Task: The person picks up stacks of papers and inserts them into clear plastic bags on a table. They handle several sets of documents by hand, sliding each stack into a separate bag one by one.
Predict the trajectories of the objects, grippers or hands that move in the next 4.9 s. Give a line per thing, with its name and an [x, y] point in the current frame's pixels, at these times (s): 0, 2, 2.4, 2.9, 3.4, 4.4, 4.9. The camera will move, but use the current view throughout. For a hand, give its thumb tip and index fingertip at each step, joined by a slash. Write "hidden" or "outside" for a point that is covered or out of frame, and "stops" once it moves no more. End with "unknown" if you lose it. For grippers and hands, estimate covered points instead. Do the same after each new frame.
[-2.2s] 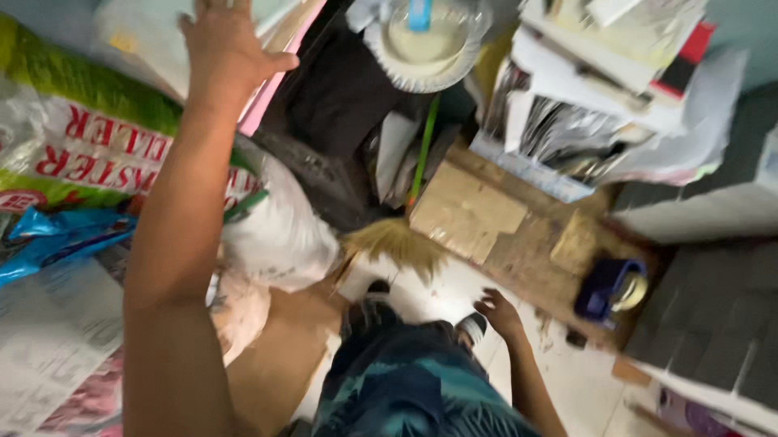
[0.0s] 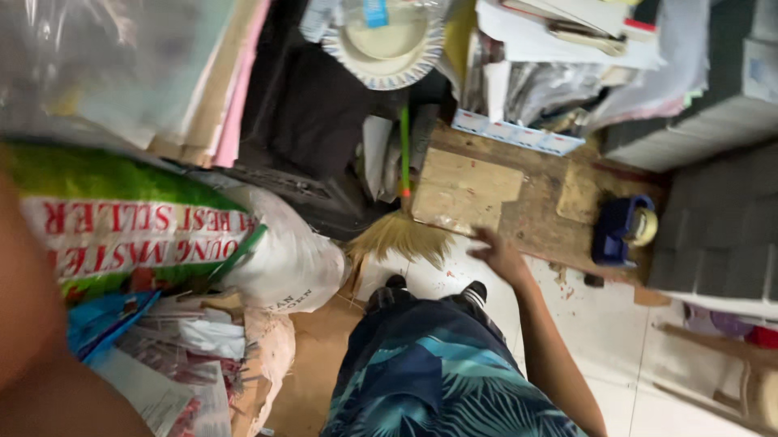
blue tape dispenser: [622, 229] outside outside outside outside stops
right hand: [469, 254]/[471, 237] outside outside outside outside outside outside

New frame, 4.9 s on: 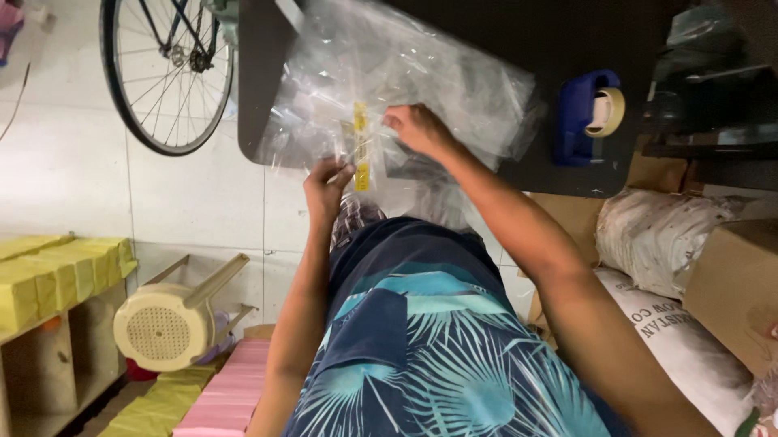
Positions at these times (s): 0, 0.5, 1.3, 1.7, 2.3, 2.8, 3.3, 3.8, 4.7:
clear plastic bags with yellow tape: [399, 107] [386, 108] [395, 95] [395, 94] [389, 98] [394, 99] [383, 103] [388, 106] [381, 116]
left hand: [350, 164]/[333, 156] [328, 173]/[324, 177] [371, 155]/[352, 126] [349, 114]/[330, 114] [298, 92]/[313, 107] [320, 124]/[298, 134] [316, 162]/[285, 149] [360, 161]/[309, 122] [366, 29]/[373, 7]
right hand: [385, 118]/[390, 125] [412, 79]/[403, 90] [517, 37]/[514, 32] [477, 102]/[482, 92] [465, 126]/[466, 126] [447, 216]/[436, 215] [415, 198]/[397, 182] [432, 140]/[428, 109] [488, 72]/[495, 19]

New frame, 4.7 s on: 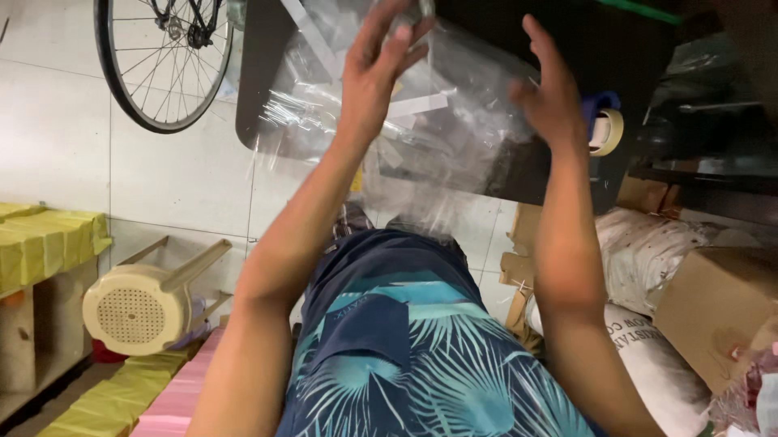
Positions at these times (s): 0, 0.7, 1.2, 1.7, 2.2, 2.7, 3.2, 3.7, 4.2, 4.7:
clear plastic bags with yellow tape: [401, 115] [406, 104] [404, 95] [414, 104] [390, 109] [388, 110] [390, 103] [401, 87] [397, 76] [405, 67]
left hand: [403, 28]/[410, 6] [309, 115]/[307, 119] [432, 85]/[406, 84] [295, 120]/[330, 117] [291, 164]/[268, 152] [380, 165]/[334, 109] [384, 167]/[332, 109] [374, 145]/[348, 108] [373, 152]/[348, 107] [362, 125]/[334, 87]
right hand: [512, 83]/[521, 31] [497, 141]/[483, 135] [546, 49]/[530, 50] [432, 226]/[429, 199] [424, 153]/[442, 112] [448, 116]/[453, 115] [518, 6]/[523, 6] [414, 149]/[420, 95] [442, 58]/[438, 30] [467, 66]/[485, 32]

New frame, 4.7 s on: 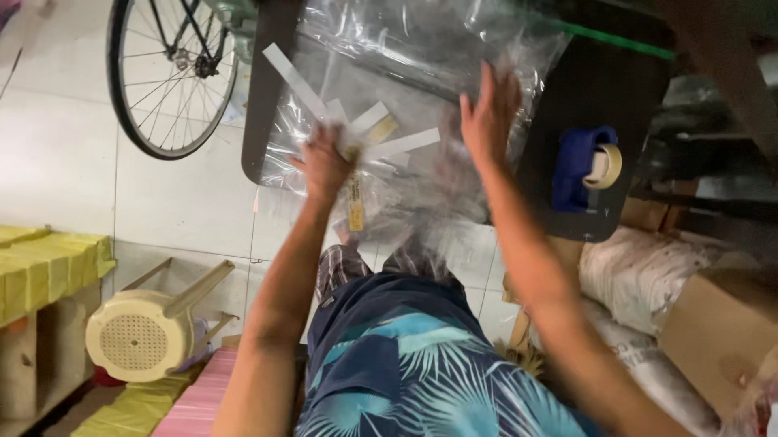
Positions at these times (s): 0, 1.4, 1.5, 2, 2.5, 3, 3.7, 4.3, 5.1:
blue tape dispenser: [586, 169] [586, 169] [586, 169] [586, 169] [586, 169] [576, 171] [518, 189] hidden hidden
clear plastic bags with yellow tape: [401, 115] [401, 120] [397, 116] [361, 104] [376, 112] [373, 132] stops
left hand: [361, 161]/[334, 125] [325, 150]/[284, 131] [307, 145]/[273, 128] [268, 134]/[255, 127] [277, 117]/[268, 121] [281, 151]/[243, 137] [297, 250]/[271, 239] [291, 346]/[291, 349] outside
right hand: [462, 104]/[478, 74] [486, 186]/[502, 180] [482, 180]/[504, 179] [460, 168]/[470, 154] [462, 175]/[477, 179] [543, 190]/[596, 204] [481, 215]/[506, 211] [277, 327]/[240, 322] outside

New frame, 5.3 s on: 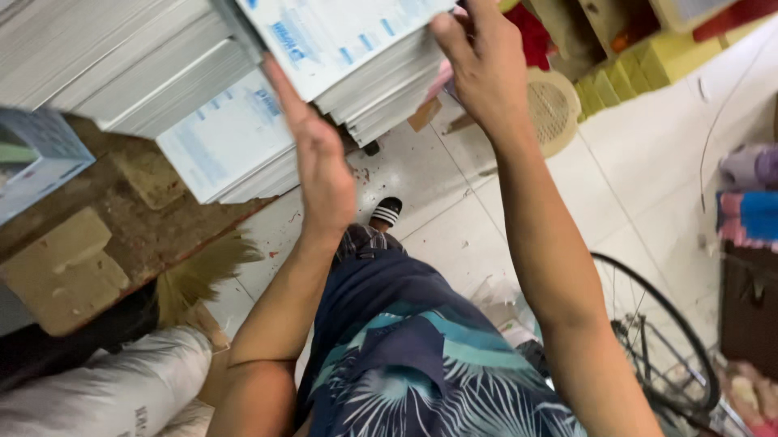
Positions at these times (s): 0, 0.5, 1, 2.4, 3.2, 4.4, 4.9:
stack of white and blue printed forms: [343, 30] [339, 14] [333, 7] [521, 222] outside outside outside
stack of white and blue printed forms: hidden [367, 73] [364, 85] [489, 199] outside outside outside
left hand: [302, 123]/[269, 63] [250, 40]/[254, 51] [283, 43]/[286, 51] [439, 189]/[449, 175] outside outside outside
right hand: [449, 21]/outside outside/[435, 18] outside/[438, 20] [581, 334]/[575, 290] outside outside outside

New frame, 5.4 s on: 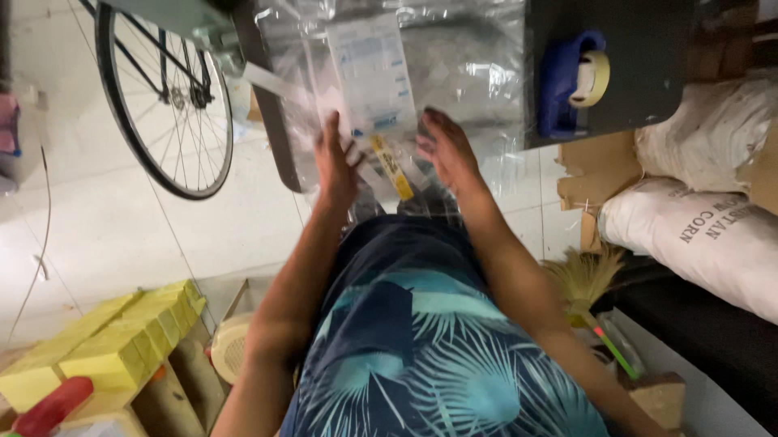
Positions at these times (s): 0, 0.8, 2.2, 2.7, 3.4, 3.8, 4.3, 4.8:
stack of white and blue printed forms: [372, 76] [362, 64] [675, 63] [681, 65] [688, 51] [688, 49] [719, 57] [549, 158]
left hand: [345, 104]/[329, 118] [357, 105]/[363, 130] [622, 67]/[661, 5] [629, 62]/[651, 23] [643, 45]/[644, 12] [641, 36]/outside [661, 38]/outside [553, 116]/[554, 86]
right hand: [422, 113]/[424, 112] [434, 80]/[395, 98] [649, 103]/[715, 56] [655, 106]/[711, 84] [667, 83]/[712, 77] [657, 94]/[709, 74] [683, 106]/[730, 90] [526, 209]/[537, 186]

